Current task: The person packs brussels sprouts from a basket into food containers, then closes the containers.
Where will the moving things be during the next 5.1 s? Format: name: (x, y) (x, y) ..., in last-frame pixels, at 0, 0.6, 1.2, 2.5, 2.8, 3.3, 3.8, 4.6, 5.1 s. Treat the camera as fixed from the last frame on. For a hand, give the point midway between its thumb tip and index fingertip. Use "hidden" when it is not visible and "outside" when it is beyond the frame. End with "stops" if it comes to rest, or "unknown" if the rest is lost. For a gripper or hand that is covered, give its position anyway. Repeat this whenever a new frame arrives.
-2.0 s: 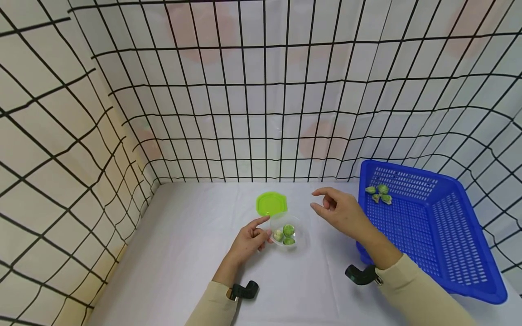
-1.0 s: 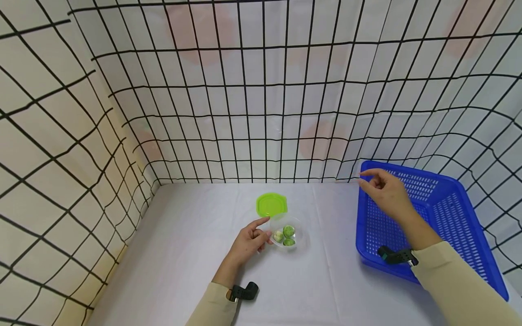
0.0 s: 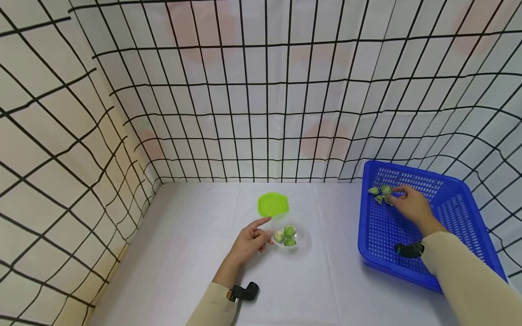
green brussels sprout: (389, 200) (389, 199) (390, 200) (386, 190) (384, 184) (378, 180) (370, 176) (333, 186) (316, 199)
right hand: (393, 194) (395, 199) (395, 201) (389, 190) (387, 184) (382, 181) (372, 177) (335, 189) (319, 202)

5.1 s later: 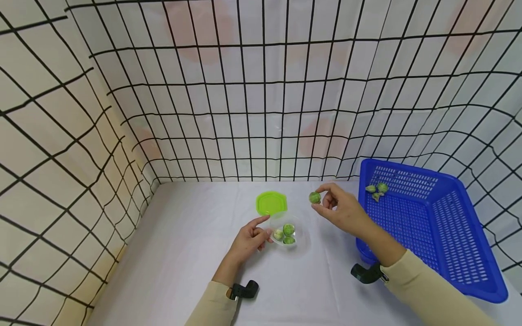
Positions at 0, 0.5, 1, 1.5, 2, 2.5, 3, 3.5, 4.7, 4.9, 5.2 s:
green brussels sprout: (315, 197) (305, 208) (296, 234) stops
right hand: (317, 200) (308, 211) (300, 221) (301, 219) (323, 197) (347, 182) (368, 175) (381, 179) (389, 187) stops

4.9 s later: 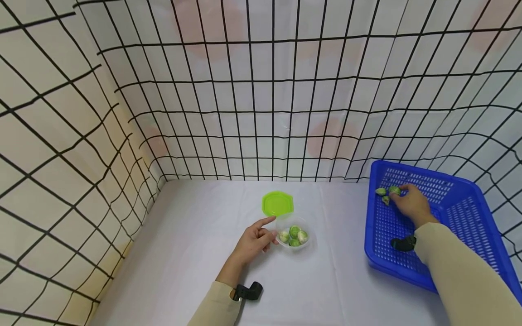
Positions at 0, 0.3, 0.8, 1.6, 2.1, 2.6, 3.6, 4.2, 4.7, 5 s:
round green brussels sprout: (394, 191) (395, 191) (395, 192) (395, 186) (389, 180) (381, 173) (363, 171) (339, 183) (314, 196) (301, 210)
right hand: (401, 191) (402, 191) (402, 191) (400, 185) (393, 179) (384, 173) (366, 171) (341, 183) (317, 197) (303, 211)

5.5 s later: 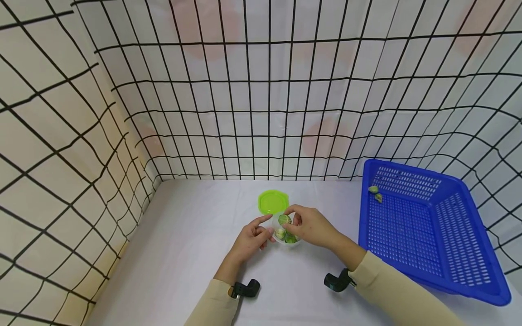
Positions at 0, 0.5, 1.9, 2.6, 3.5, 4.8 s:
right hand: (286, 222) (289, 217) (345, 174) (374, 171) (383, 191) (381, 198)

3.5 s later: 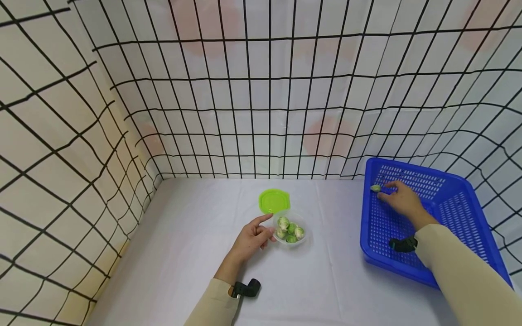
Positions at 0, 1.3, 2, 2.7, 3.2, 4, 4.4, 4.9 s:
small green brussels sprout: hidden (378, 197) (378, 189) (369, 180) (351, 184) (303, 215) (290, 230) (286, 232)
right hand: (386, 190) (384, 197) (381, 188) (371, 181) (353, 185) (306, 216) (292, 232) (289, 235)

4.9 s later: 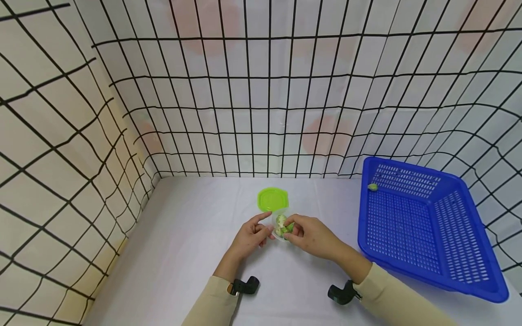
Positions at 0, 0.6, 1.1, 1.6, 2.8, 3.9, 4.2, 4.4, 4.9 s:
right hand: (287, 233) (298, 220) (322, 197) (352, 177) (379, 182) (378, 187) stops

